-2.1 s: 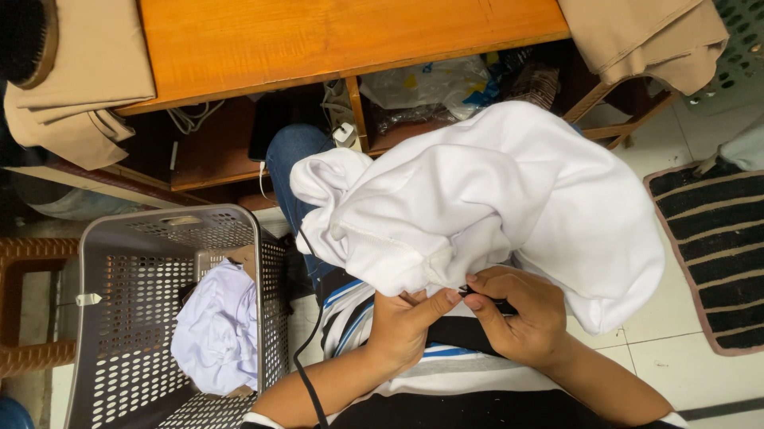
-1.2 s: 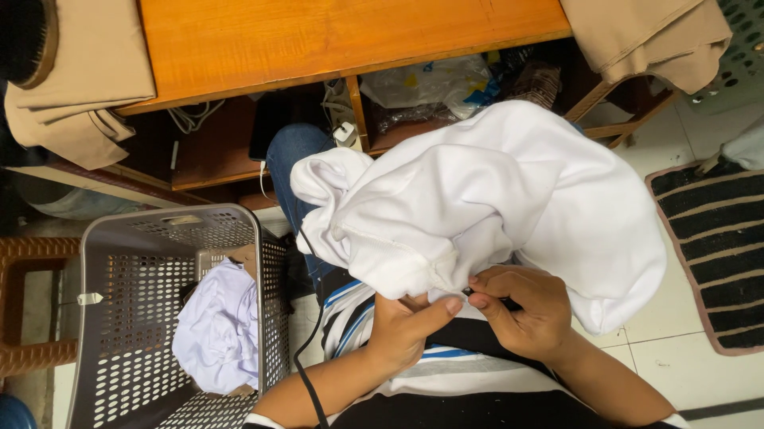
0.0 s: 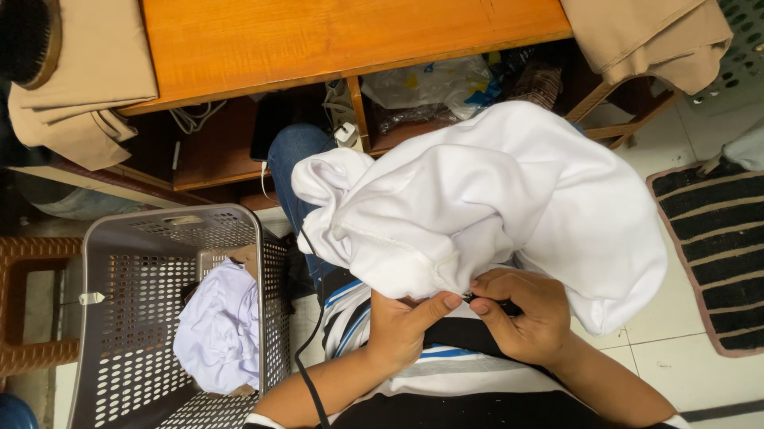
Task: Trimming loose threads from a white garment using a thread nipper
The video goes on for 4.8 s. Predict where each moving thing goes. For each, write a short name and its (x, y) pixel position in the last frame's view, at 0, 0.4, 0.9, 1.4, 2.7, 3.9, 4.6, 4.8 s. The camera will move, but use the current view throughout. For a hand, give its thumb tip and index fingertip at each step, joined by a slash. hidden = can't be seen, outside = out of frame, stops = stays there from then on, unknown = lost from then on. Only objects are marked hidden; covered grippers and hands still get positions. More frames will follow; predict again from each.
white garment: (485, 203) (486, 203) (489, 204) (488, 204) (456, 204) (465, 205) stops
black thread nipper: (499, 305) (521, 295) (549, 267) (538, 256) (521, 280) hidden (493, 286) (485, 289)
left hand: (457, 296)/(444, 260) (450, 289)/(434, 248) (444, 284)/(444, 266) (432, 283)/(429, 248) (366, 252)/(401, 225) (350, 256)/(396, 224) (396, 302)/(409, 258) (404, 303)/(412, 259)
right hand: (475, 304)/(483, 301) (504, 292)/(499, 285) (529, 252)/(517, 265) (505, 243)/(507, 253) (488, 293)/(492, 271) (557, 288)/(553, 286) (450, 276)/(440, 260) (443, 280)/(430, 259)

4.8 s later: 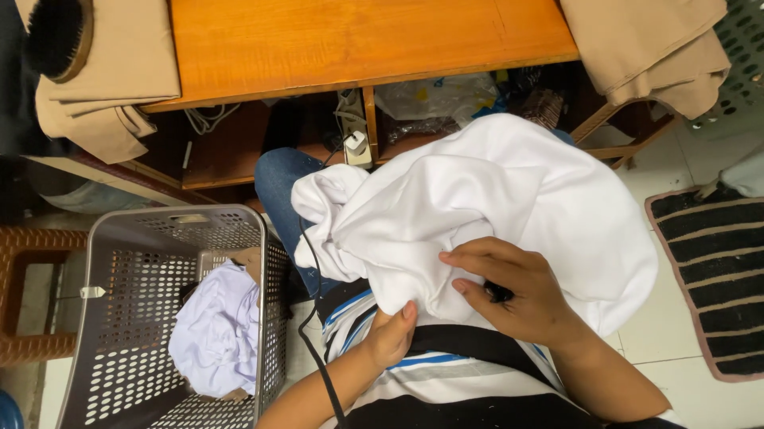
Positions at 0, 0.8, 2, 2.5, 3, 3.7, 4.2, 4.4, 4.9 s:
white garment: (475, 216) (475, 215) (478, 214) (479, 214) (478, 214) (466, 221) (448, 217) (444, 220) (465, 212)
black thread nipper: (497, 291) (515, 297) (466, 284) (488, 288) (508, 287) (594, 224) (486, 33) (491, 40) (491, 40)
left hand: (413, 305)/(421, 262) (441, 296)/(437, 268) (435, 289)/(418, 245) (435, 289)/(415, 246) (401, 281)/(388, 240) (414, 286)/(393, 259) (400, 255)/(388, 252) (379, 247)/(368, 232) (382, 250)/(370, 229)
right hand: (456, 281)/(444, 260) (472, 284)/(469, 281) (455, 288)/(467, 282) (468, 286)/(478, 278) (491, 310)/(472, 266) (584, 232)/(588, 201) (486, 47)/(488, 23) (468, 68)/(458, 66) (590, 397)/(582, 403)

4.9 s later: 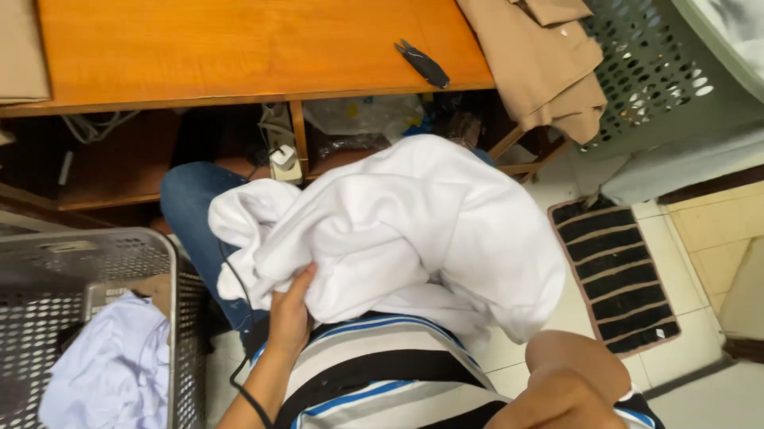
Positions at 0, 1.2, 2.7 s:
white garment: (400, 232) (443, 261) (372, 261)
left hand: (316, 276)/(301, 253) (69, 176)/(36, 166) (478, 301)/(436, 301)
right hand: (535, 428)/outside (729, 179)/(748, 148) (448, 254)/(429, 215)

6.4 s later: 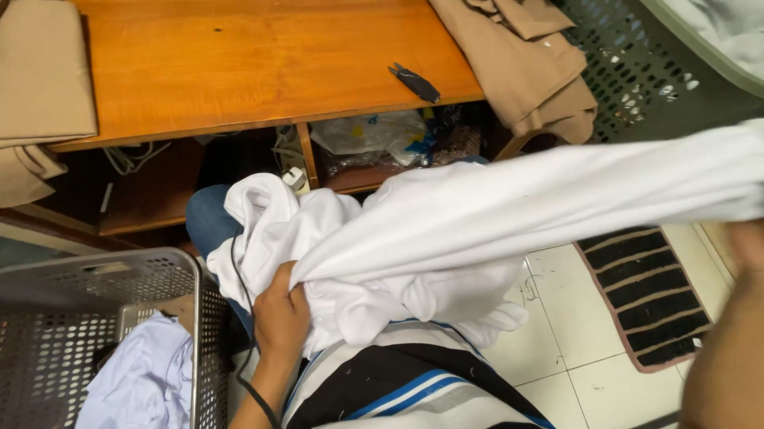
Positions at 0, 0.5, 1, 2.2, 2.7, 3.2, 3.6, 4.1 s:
white garment: (418, 244) (391, 243) (396, 256) (400, 260) (402, 257) (401, 257) (401, 252) (401, 250)
left hand: (292, 288)/(301, 265) (471, 356)/(435, 234) (391, 285)/(385, 279) (380, 285)/(416, 275) (405, 307)/(433, 299) (410, 299)/(430, 302) (411, 301)/(407, 268) (431, 304)/(429, 292)
right hand: outside/(758, 136) (500, 316)/(513, 302) (549, 254)/(579, 257) (473, 238)/(474, 222) (455, 298)/(450, 305) (578, 254)/(560, 244) (451, 292)/(445, 301) (438, 289)/(427, 299)

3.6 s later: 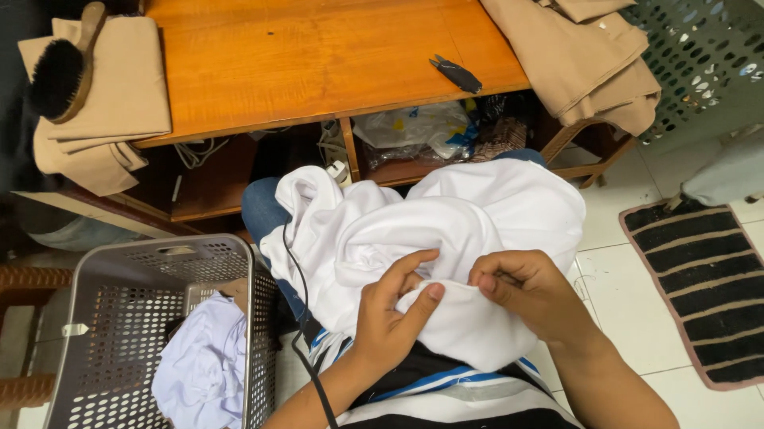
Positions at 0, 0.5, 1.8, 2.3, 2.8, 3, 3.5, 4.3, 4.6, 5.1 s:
left hand: (437, 287)/(435, 256) (456, 290)/(454, 279) (434, 299)/(440, 307) (426, 299)/(441, 310) (420, 303)/(436, 319) (418, 309)/(433, 325) (463, 294)/(458, 285) (442, 324)/(449, 333) (422, 318)/(425, 329) (424, 371)/(449, 348)
right hand: (479, 281)/(474, 290) (466, 278)/(455, 288) (488, 261)/(472, 265) (467, 284)/(465, 298) (471, 277)/(471, 295) (472, 271)/(471, 287) (467, 278)/(466, 294) (469, 278)/(466, 292) (474, 277)/(470, 292) (481, 282)/(473, 295)

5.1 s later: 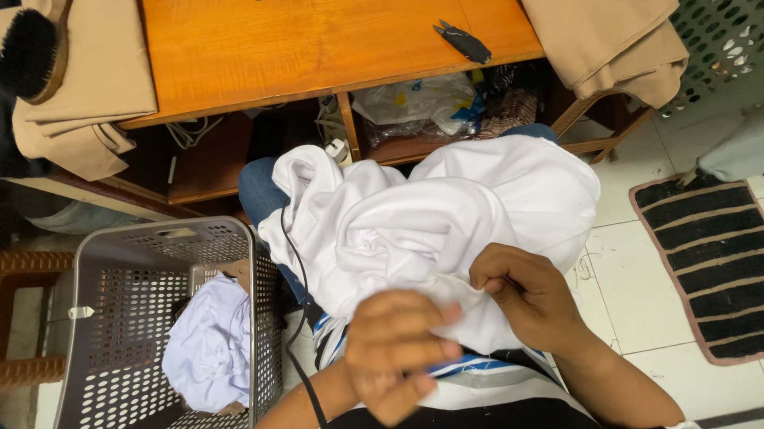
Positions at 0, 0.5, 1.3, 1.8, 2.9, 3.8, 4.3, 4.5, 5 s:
left hand: (427, 378)/(455, 353) (423, 323)/(445, 328) (464, 324)/(436, 320) (465, 310)/(441, 320) (448, 300)/(422, 312) (452, 299)/(431, 309) (443, 289)/(421, 307) (445, 289)/(422, 301) (457, 301)/(435, 280)
right hand: (489, 278)/(480, 290) (492, 303)/(482, 300) (482, 321)/(473, 318) (491, 290)/(466, 288) (497, 289)/(495, 313) (467, 295)/(450, 294) (539, 373)/(561, 397) (551, 377)/(547, 358) (489, 285)/(481, 292)

